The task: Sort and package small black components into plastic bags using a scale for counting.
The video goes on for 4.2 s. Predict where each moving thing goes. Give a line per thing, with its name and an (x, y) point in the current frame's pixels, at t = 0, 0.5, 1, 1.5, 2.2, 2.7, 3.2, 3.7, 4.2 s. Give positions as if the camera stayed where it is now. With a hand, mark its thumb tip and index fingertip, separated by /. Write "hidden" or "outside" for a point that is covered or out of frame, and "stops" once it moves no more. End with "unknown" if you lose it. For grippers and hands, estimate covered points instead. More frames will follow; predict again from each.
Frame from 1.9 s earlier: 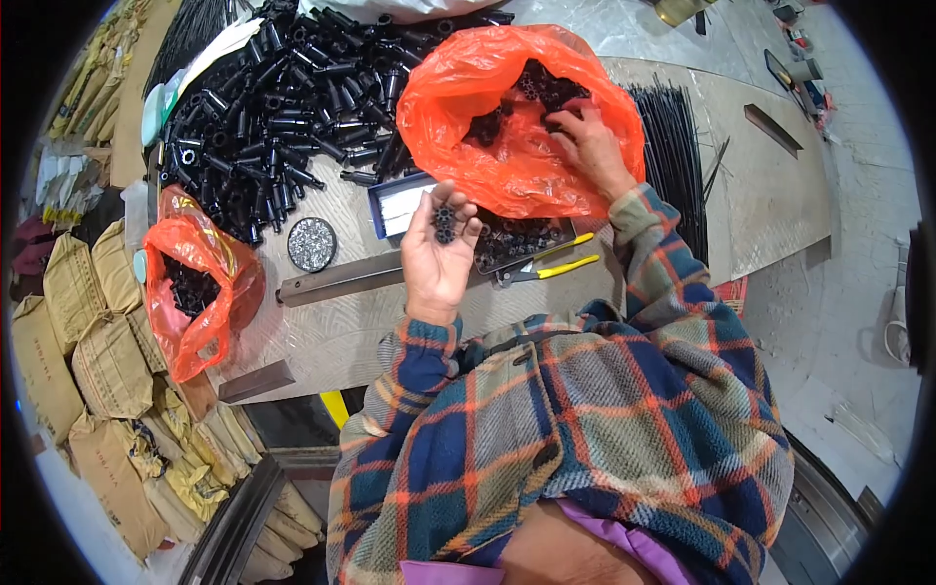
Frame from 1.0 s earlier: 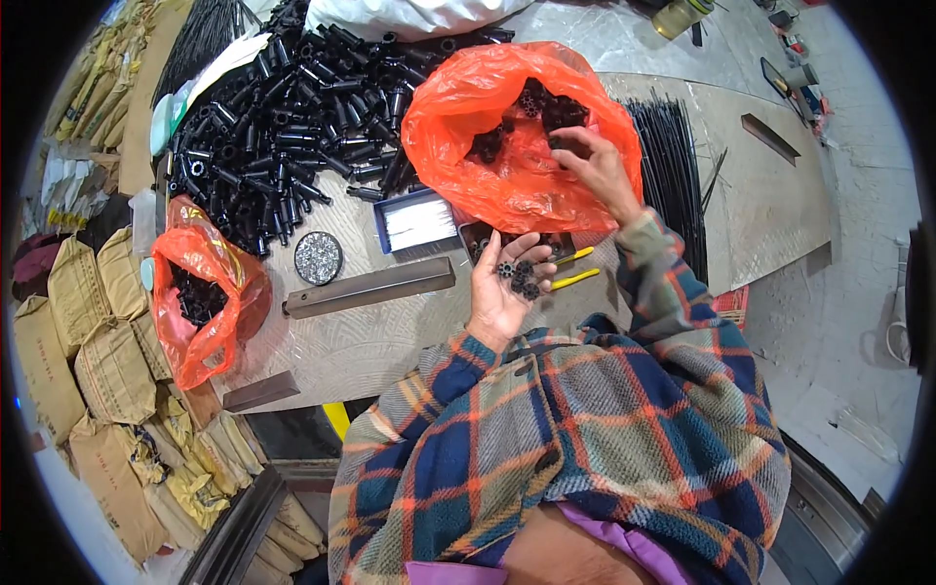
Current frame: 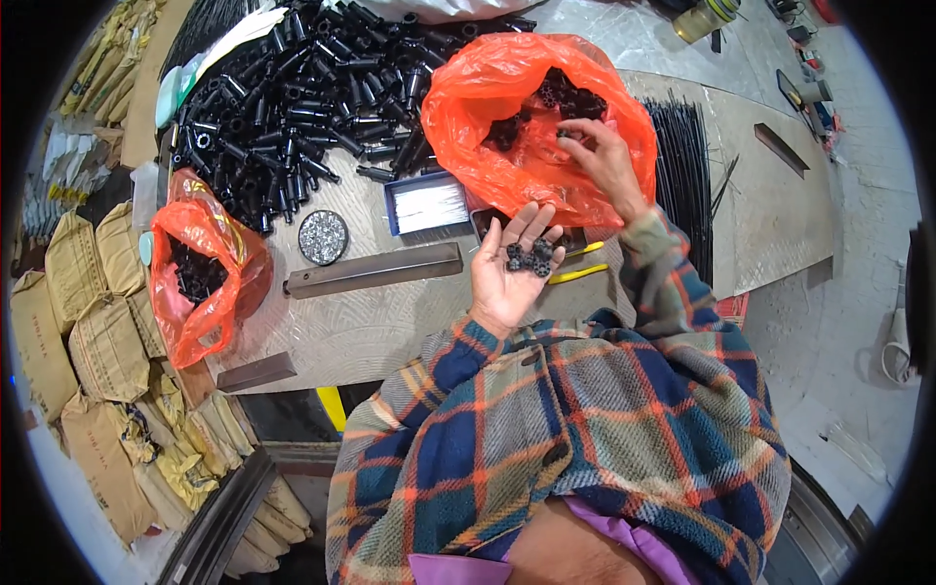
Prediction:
left hand: (496, 219)/(536, 206) (504, 226)/(537, 225) (504, 224)/(535, 225) (494, 219)/(525, 208) (503, 224)/(535, 213) (493, 222)/(521, 211) stops
right hand: (566, 147)/(562, 129) (515, 146)/(518, 120) (517, 160)/(516, 145) (541, 210)/(529, 197) (535, 134)/(539, 118) (526, 149)/(530, 136) (537, 132)/(536, 119) (510, 146)/(519, 135) (518, 152)/(523, 141)

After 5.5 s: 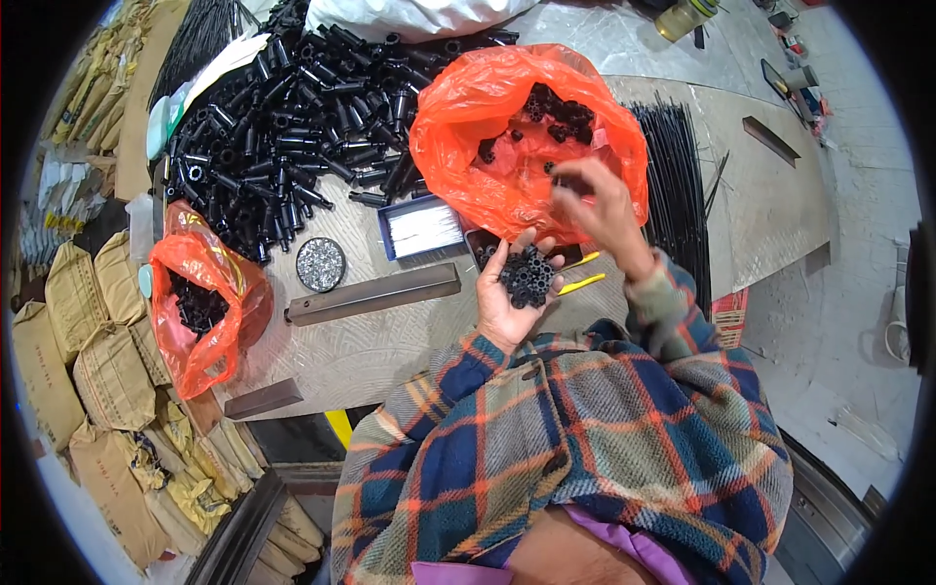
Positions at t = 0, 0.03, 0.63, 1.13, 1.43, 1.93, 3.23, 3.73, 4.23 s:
handful of small black rings: (526, 276) (528, 275) (523, 277) (526, 280) (517, 281) (459, 286) (516, 291) (281, 435) (214, 384)
dark rectangular parts tray: (522, 249) (522, 249) (522, 249) (522, 249) (522, 249) (522, 249) (517, 294) (281, 432) (216, 383)
left hand: (495, 244)/(525, 232) (497, 244)/(528, 232) (495, 242)/(524, 232) (499, 246)/(524, 237) (496, 246)/(523, 241) (434, 252)/(462, 245) (484, 312)/(448, 288) (281, 455)/(280, 449) (211, 400)/(212, 403)
right hand: (546, 215)/(547, 191) (552, 193)/(555, 171) (546, 245)/(537, 220) (556, 145)/(561, 128) (563, 156)/(568, 136) (561, 220)/(548, 197) (566, 256)/(558, 246) (500, 329)/(489, 311) (512, 323)/(504, 306)

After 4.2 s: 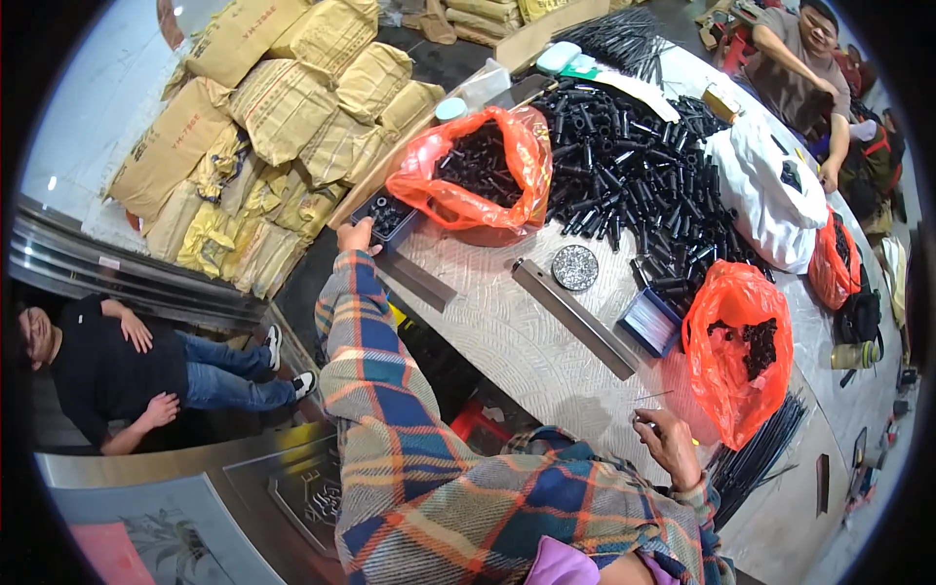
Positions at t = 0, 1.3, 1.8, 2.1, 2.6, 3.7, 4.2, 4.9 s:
dark rectangular parts tray: (388, 218) (391, 209) (382, 213) (380, 202) (378, 201) (311, 306) stops
short brown metal angle bar: (414, 278) (414, 278) (414, 278) (414, 278) (414, 278) (398, 277) (396, 281) (353, 344)
left hand: (370, 219)/(363, 221) (399, 228)/(350, 219) (390, 235)/(370, 240) (398, 228)/(377, 239) (404, 231)/(384, 234) (412, 269)/(387, 264) (457, 287)/(454, 282) (525, 451)/(530, 454)
right hand: (640, 430)/(644, 417) (624, 424)/(629, 412) (625, 425)/(630, 414) (631, 426)/(635, 412) (628, 425)/(632, 410) (622, 424)/(624, 409) (623, 428)/(624, 413) (604, 449)/(602, 437)

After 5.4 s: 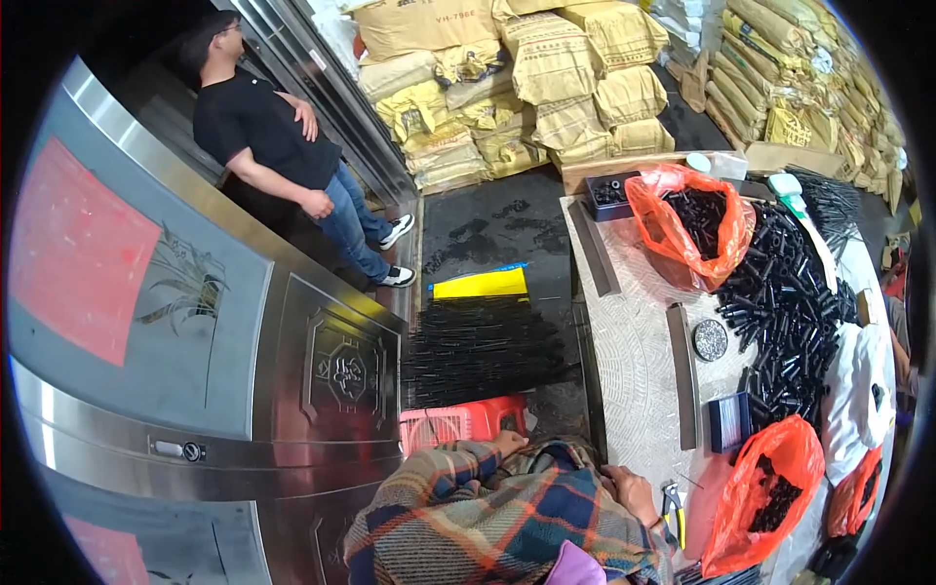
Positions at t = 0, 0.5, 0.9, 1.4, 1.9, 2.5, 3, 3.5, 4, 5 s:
left hand: (530, 441)/(523, 446) (528, 441)/(522, 445) (529, 444)/(522, 449) (529, 447)/(524, 449) (530, 444)/(523, 447) (590, 412)/(589, 419) (608, 392)/(608, 399) (615, 389)/(615, 398) (551, 391)/(552, 400) (767, 434)/(764, 411)
right hand: (604, 482)/(606, 471) (620, 509)/(620, 485) (627, 506)/(627, 487) (637, 498)/(627, 486) (641, 491)/(626, 489) (630, 487)/(622, 480) (624, 483)/(618, 478) (624, 488)/(616, 484) (629, 496)/(624, 493) (766, 540)/(768, 535)

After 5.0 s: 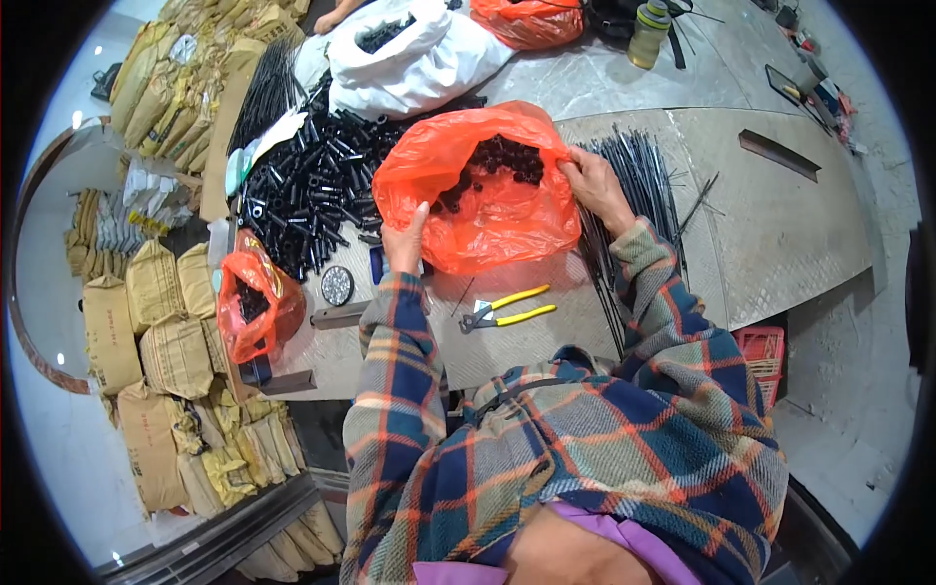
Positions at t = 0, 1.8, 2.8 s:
large orange plastic bag of black parts: (478, 187) (484, 143) (504, 141)
left hand: (416, 206)/(404, 205) (455, 137)/(450, 115) (525, 352)/(533, 340)
right hand: (559, 161)/(558, 155) (538, 144)/(516, 140) (564, 336)/(547, 328)

